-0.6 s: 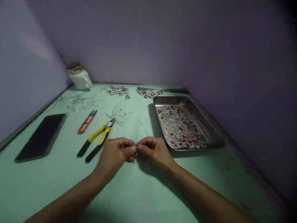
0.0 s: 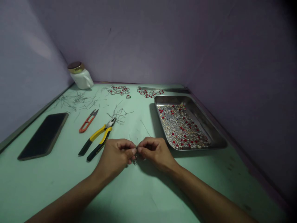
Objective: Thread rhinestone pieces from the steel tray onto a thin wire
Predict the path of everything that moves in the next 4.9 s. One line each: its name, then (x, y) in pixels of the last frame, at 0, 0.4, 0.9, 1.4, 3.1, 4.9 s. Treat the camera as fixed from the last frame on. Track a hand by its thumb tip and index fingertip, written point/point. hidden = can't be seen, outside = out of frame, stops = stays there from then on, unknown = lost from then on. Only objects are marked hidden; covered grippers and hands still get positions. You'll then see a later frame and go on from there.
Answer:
thin wire strung with rhinestones: (136, 154) (138, 157) (137, 155) (138, 151) (148, 143) (151, 130)
left hand: (137, 151)/(138, 152) (138, 153)/(137, 153) (139, 150)/(136, 149) (138, 146)/(138, 145) (149, 133)/(148, 140) (153, 123)/(149, 128)

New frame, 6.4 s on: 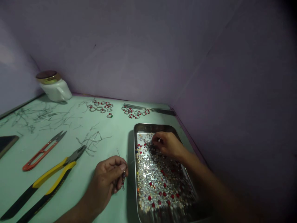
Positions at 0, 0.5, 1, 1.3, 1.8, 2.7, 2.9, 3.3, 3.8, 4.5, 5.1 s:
thin wire strung with rhinestones: (124, 177) (126, 173) (120, 180) (77, 210) outside outside outside outside stops
small rhinestone piece: hidden hidden (153, 181) outside (99, 196) (106, 186) (107, 187) (103, 193) (103, 196) (100, 199) (99, 201)
left hand: (128, 164)/(127, 169) (129, 164)/(130, 162) (123, 166)/(123, 169) (85, 193)/(84, 199) outside (88, 215)/outside (90, 218)/outside (95, 218)/outside (96, 217)/outside (96, 218)/outside (96, 215)/outside
right hand: (156, 143)/(153, 143) (152, 146)/(150, 148) (146, 180)/(144, 182) outside (97, 197)/(99, 193) (103, 189)/(106, 185) (106, 187)/(105, 182) (101, 196)/(101, 188) (100, 198)/(100, 191) (97, 203)/(100, 194) (97, 207)/(100, 194)

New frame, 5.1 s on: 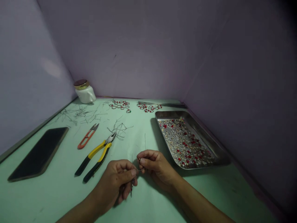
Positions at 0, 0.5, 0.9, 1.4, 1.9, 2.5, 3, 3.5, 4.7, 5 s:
thin wire strung with rhinestones: (132, 184) (133, 183) (135, 178) (133, 182) (131, 175) (133, 167) (133, 166) (134, 167) (137, 173) (137, 170)
left hand: (138, 169)/(136, 178) (139, 168)/(137, 181) (139, 169)/(138, 173) (138, 167)/(135, 178) (134, 163)/(133, 169) (133, 160)/(133, 161) (132, 161)/(131, 172) (130, 162)/(130, 172) (132, 168)/(134, 173) (131, 163)/(132, 172)
right hand: (139, 162)/(139, 157) (140, 164)/(139, 157) (141, 160)/(138, 156) (135, 166)/(133, 167) (134, 167)/(132, 154) (130, 172)/(130, 167) (132, 168)/(130, 165) (133, 168)/(132, 167) (133, 175)/(134, 178) (133, 170)/(136, 171)

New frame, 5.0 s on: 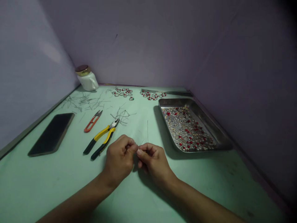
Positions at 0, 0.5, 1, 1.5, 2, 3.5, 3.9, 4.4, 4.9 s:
thin wire strung with rhinestones: (138, 151) (139, 154) (142, 144) (139, 153) (140, 151) (140, 144) (141, 145) (135, 148) (136, 150)
left hand: (133, 145)/(134, 152) (139, 149)/(135, 156) (133, 140)/(134, 140) (133, 144)/(139, 142) (137, 150)/(135, 158) (137, 143)/(135, 141) (142, 148)/(141, 150) (135, 142)/(134, 145) (136, 143)/(133, 148)
right hand: (135, 150)/(138, 152) (137, 156)/(139, 158) (140, 147)/(142, 147) (138, 156)/(139, 157) (138, 152)/(142, 154) (139, 146)/(140, 144) (137, 148)/(142, 146) (134, 152)/(135, 153) (133, 156)/(137, 159)

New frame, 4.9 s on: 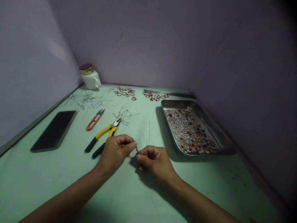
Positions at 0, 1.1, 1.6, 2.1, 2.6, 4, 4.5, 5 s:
thin wire strung with rhinestones: (137, 150) (135, 148) (135, 154) (140, 157) (136, 159) (137, 154) (142, 160) (138, 156)
left hand: (138, 144)/(135, 148) (131, 139)/(130, 141) (137, 144)/(134, 149) (144, 149)/(143, 153) (142, 150)/(141, 152) (142, 147)/(141, 151) (144, 154)/(143, 156) (138, 149)/(137, 149)
right hand: (135, 157)/(139, 160) (134, 153)/(134, 156) (139, 152)/(138, 148) (143, 146)/(145, 149) (144, 145)/(143, 150) (159, 136)/(157, 136) (144, 152)/(147, 154) (137, 161)/(139, 158)

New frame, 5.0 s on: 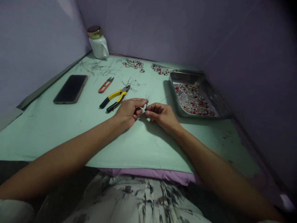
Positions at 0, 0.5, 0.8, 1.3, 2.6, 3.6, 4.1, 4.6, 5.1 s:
thin wire strung with rhinestones: (146, 108) (147, 107) (147, 106) (147, 105) (149, 112) (147, 102) (144, 107) (145, 104) (146, 105)
left hand: (146, 103)/(146, 103) (148, 106)/(148, 102) (148, 100)/(147, 99) (147, 100)/(146, 101) (147, 104)/(147, 109) (146, 104)/(147, 101) stops
right hand: (145, 112)/(147, 111) (146, 111)/(148, 110) (146, 110)/(148, 110) (146, 112)/(148, 110) (147, 107)/(148, 112) (145, 105)/(146, 105) (144, 108)/(144, 108) (145, 106)/(145, 106) (147, 104)/(145, 106)

